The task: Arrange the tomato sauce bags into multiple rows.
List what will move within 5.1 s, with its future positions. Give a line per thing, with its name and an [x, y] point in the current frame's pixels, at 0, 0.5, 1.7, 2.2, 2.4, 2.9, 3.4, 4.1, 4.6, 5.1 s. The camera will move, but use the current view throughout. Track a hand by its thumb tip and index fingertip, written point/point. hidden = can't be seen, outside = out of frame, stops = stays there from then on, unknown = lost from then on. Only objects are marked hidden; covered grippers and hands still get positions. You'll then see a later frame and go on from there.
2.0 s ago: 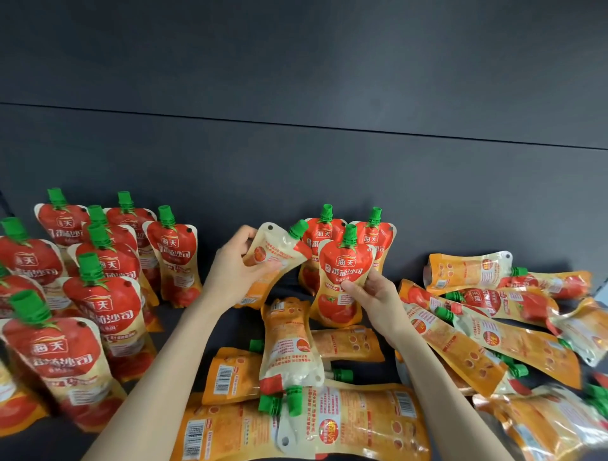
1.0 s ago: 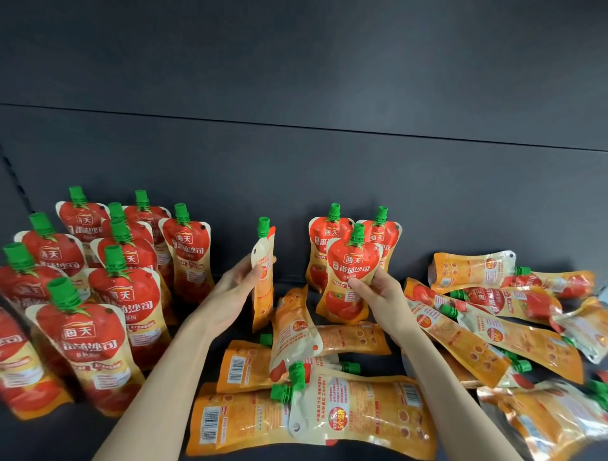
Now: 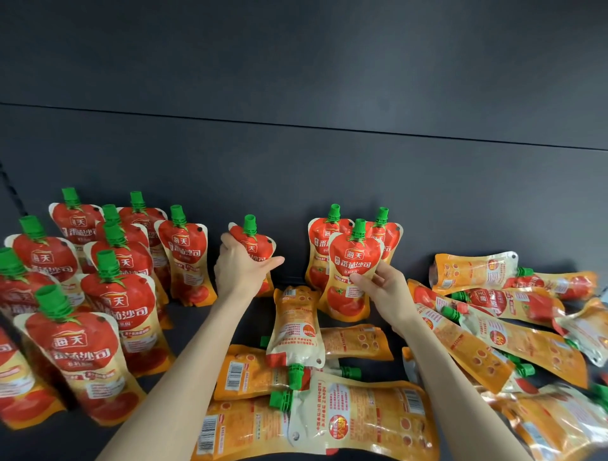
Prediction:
tomato sauce pouch with green cap: [253, 259] [256, 249] [260, 246] [258, 230] stops
tomato sauce pouch with green cap: [351, 274] [354, 271] [355, 272] [367, 259] stops
tomato sauce pouch with green cap: [296, 330] [296, 330] [296, 330] [297, 333] [287, 339] [283, 351] [272, 316] [273, 304] [263, 296] [264, 293]
tomato sauce pouch with green cap: [347, 343] [347, 343] [347, 343] [336, 343] [331, 347] [329, 341] [344, 314] [344, 302] [330, 296] [328, 294]
left hand: [280, 252]/[230, 231] [274, 250]/[233, 234] [272, 264]/[239, 244] [307, 338]/[279, 306] [288, 337]/[269, 304] [284, 332]/[282, 310] [271, 273]/[267, 276] [276, 293]/[268, 271] [270, 307]/[255, 280] [267, 308]/[248, 275]
right hand: [353, 272]/[353, 260] [355, 268]/[362, 250] [360, 286]/[381, 264] [335, 355]/[335, 321] [338, 350]/[333, 328] [343, 332]/[334, 325] [368, 314]/[353, 303] [349, 310]/[351, 292] [329, 305]/[335, 278] [331, 306]/[341, 279]

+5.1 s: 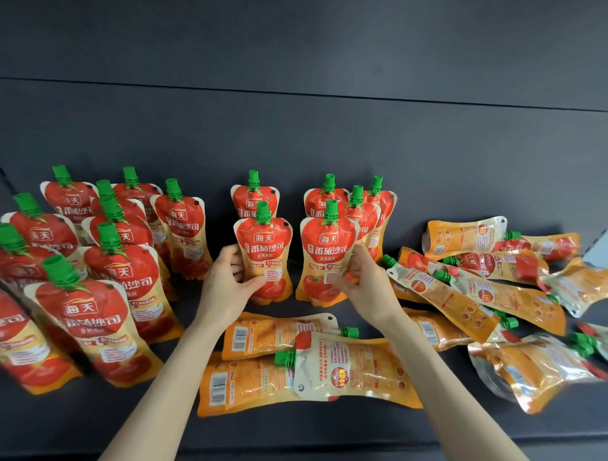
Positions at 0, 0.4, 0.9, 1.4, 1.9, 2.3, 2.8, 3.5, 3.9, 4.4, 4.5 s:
tomato sauce pouch with green cap: [353, 369] [353, 369] [355, 380] [381, 347] [408, 333] [382, 308] [361, 298] [356, 295] [365, 285] stops
tomato sauce pouch with green cap: [277, 335] [277, 335] [277, 335] [300, 354] [308, 348] [296, 302] [282, 298] [285, 292] [289, 288] stops
tomato sauce pouch with green cap: [253, 383] [253, 383] [253, 383] [253, 383] [253, 383] [253, 383] [253, 383] [253, 383] [253, 383] [327, 398] [344, 395]
left hand: [267, 277]/[247, 247] [298, 331]/[289, 306] [319, 383]/[287, 336] [316, 391]/[274, 328] [305, 354]/[293, 336] [284, 300]/[286, 287] [290, 320]/[279, 282] [288, 311]/[274, 273] [299, 351]/[282, 323] [362, 406]/[347, 350] [377, 401]/[361, 352]
right hand: [328, 273]/[338, 247] [337, 332]/[341, 319] [352, 404]/[355, 357] [380, 361]/[385, 338] [408, 332]/[396, 316] [392, 297]/[381, 294] [348, 310]/[359, 284] [345, 302]/[357, 279] [370, 325]/[380, 300] [455, 335]/[464, 316] [460, 328]/[471, 304]

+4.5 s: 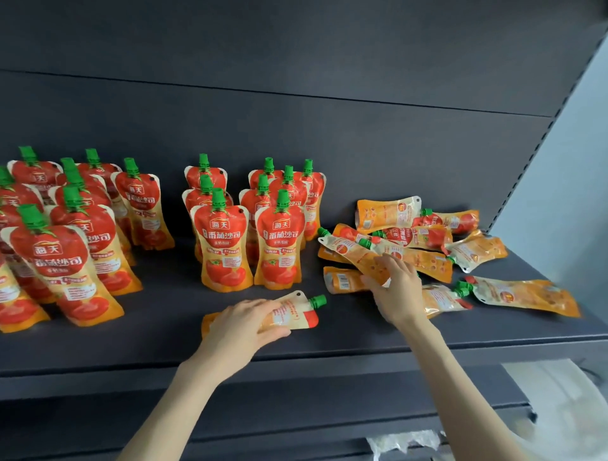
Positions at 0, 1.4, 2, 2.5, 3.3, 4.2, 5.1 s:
tomato sauce pouch with green cap: [264, 317] [349, 277] [262, 300] [160, 279] [186, 272] [194, 271] hidden
tomato sauce pouch with green cap: [359, 257] [390, 238] [310, 264] [248, 273] [256, 269] [262, 269] hidden
left hand: [290, 322]/[284, 291] [337, 266]/[329, 254] [253, 269]/[246, 256] [176, 261]/[174, 247] [200, 296]/[189, 274] [357, 266]/[358, 269] [403, 208]/[395, 192]
right hand: [364, 273]/[376, 257] [396, 242]/[390, 235] [305, 280]/[300, 269] [248, 285]/[253, 263] [252, 298]/[271, 272] [401, 253]/[393, 252] [438, 214]/[438, 206]

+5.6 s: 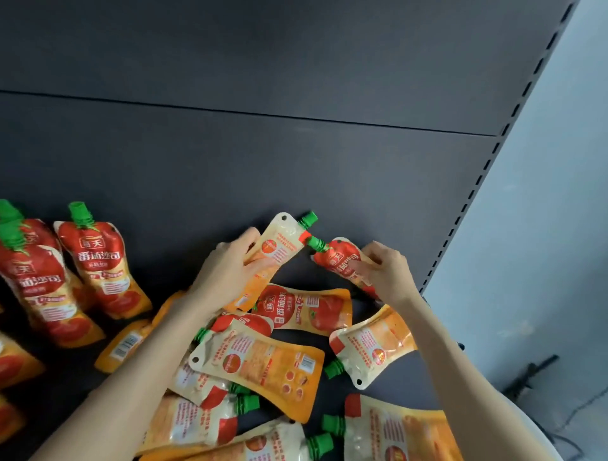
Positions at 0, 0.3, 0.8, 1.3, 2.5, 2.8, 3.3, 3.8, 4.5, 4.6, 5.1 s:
tomato sauce pouch with green cap: [266, 257] [293, 265] [308, 281] [320, 290] [375, 246] [371, 252] [393, 263] [380, 267] [380, 279] stops
tomato sauce pouch with green cap: [350, 264] [369, 265] [391, 263] [360, 270] [424, 260] [422, 267] [451, 263] [432, 266] [449, 280] stops
tomato sauce pouch with green cap: [374, 344] [374, 344] [374, 344] [374, 344] [374, 344] [374, 344] [374, 344] [374, 344] [374, 344] [374, 344] [381, 354]
left hand: [275, 254]/[255, 253] [298, 255]/[290, 250] [306, 257]/[306, 243] [311, 242]/[329, 245] [352, 231]/[345, 213] [350, 238]/[342, 222] [370, 256]/[362, 237] [348, 261]/[344, 241] [333, 272]/[319, 258] [323, 279]/[306, 264] [305, 326]/[295, 292]
right hand: [352, 259]/[359, 264] [368, 251]/[376, 259] [370, 256]/[376, 238] [344, 249]/[341, 242] [397, 252]/[396, 242] [396, 258]/[394, 249] [415, 265]/[415, 252] [389, 264]/[388, 253] [397, 269]/[410, 259] [400, 278]/[413, 271] [373, 355]/[362, 323]

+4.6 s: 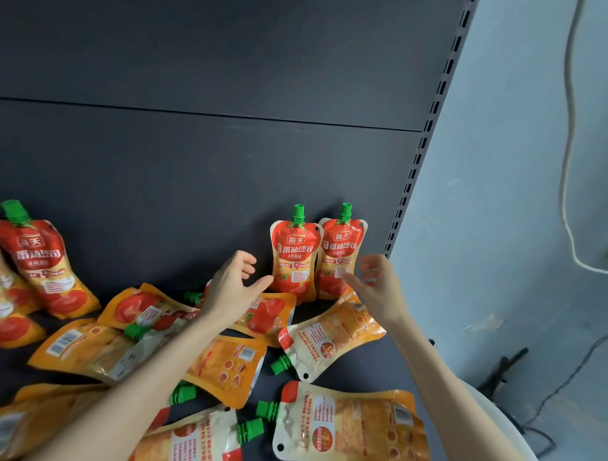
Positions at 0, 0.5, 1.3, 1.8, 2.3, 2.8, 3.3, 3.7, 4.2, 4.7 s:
tomato sauce pouch with green cap: [257, 313] [243, 321] [226, 321] [240, 312] [258, 317] [263, 321] [264, 313] [250, 297] [251, 293] [246, 300]
tomato sauce pouch with green cap: [331, 337] [325, 342] [331, 307] [326, 307] [329, 311] [318, 321] [324, 322] [314, 299] [308, 296] [320, 325]
left hand: [270, 272]/[254, 259] [252, 319]/[247, 288] [238, 294]/[245, 281] [276, 278]/[286, 245] [266, 268]/[264, 259] [261, 272]/[266, 265] [276, 312]/[271, 284] [260, 294]/[252, 269] [258, 298]/[246, 281] [228, 387]/[222, 366]
right hand: [344, 269]/[357, 263] [314, 343]/[308, 314] [323, 294]/[328, 278] [324, 287]/[336, 271] [330, 284]/[333, 261] [334, 285]/[317, 265] [305, 301]/[332, 278] [308, 293]/[331, 256] [305, 296]/[328, 258] [306, 372]/[315, 337]

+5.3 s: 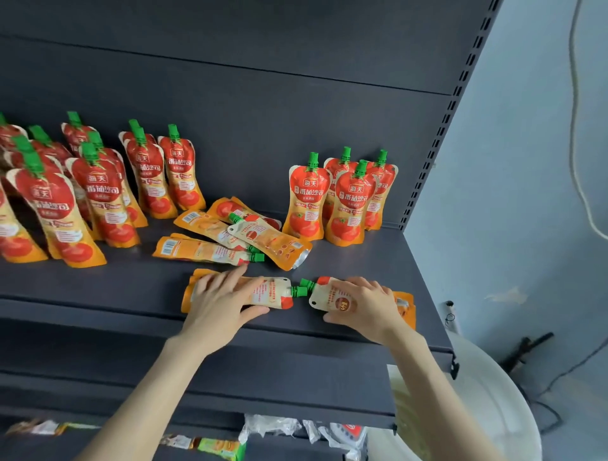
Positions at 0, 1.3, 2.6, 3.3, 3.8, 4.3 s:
tomato sauce pouch with green cap: [239, 292] [299, 247] [330, 231] stops
tomato sauce pouch with green cap: [359, 301] [356, 246] [372, 230] stops
tomato sauce pouch with green cap: [271, 240] [271, 240] [271, 240] [271, 240] [262, 238] [258, 251]
left hand: [268, 298]/[254, 290] [304, 261]/[296, 236] [329, 244]/[319, 222] [253, 268]/[255, 259] [196, 216]/[198, 212] [210, 228]/[212, 222]
right hand: [322, 310]/[329, 275] [350, 260]/[363, 247] [367, 241]/[376, 232] [331, 277]/[327, 269] [240, 221]/[243, 218] [217, 235]/[236, 228]

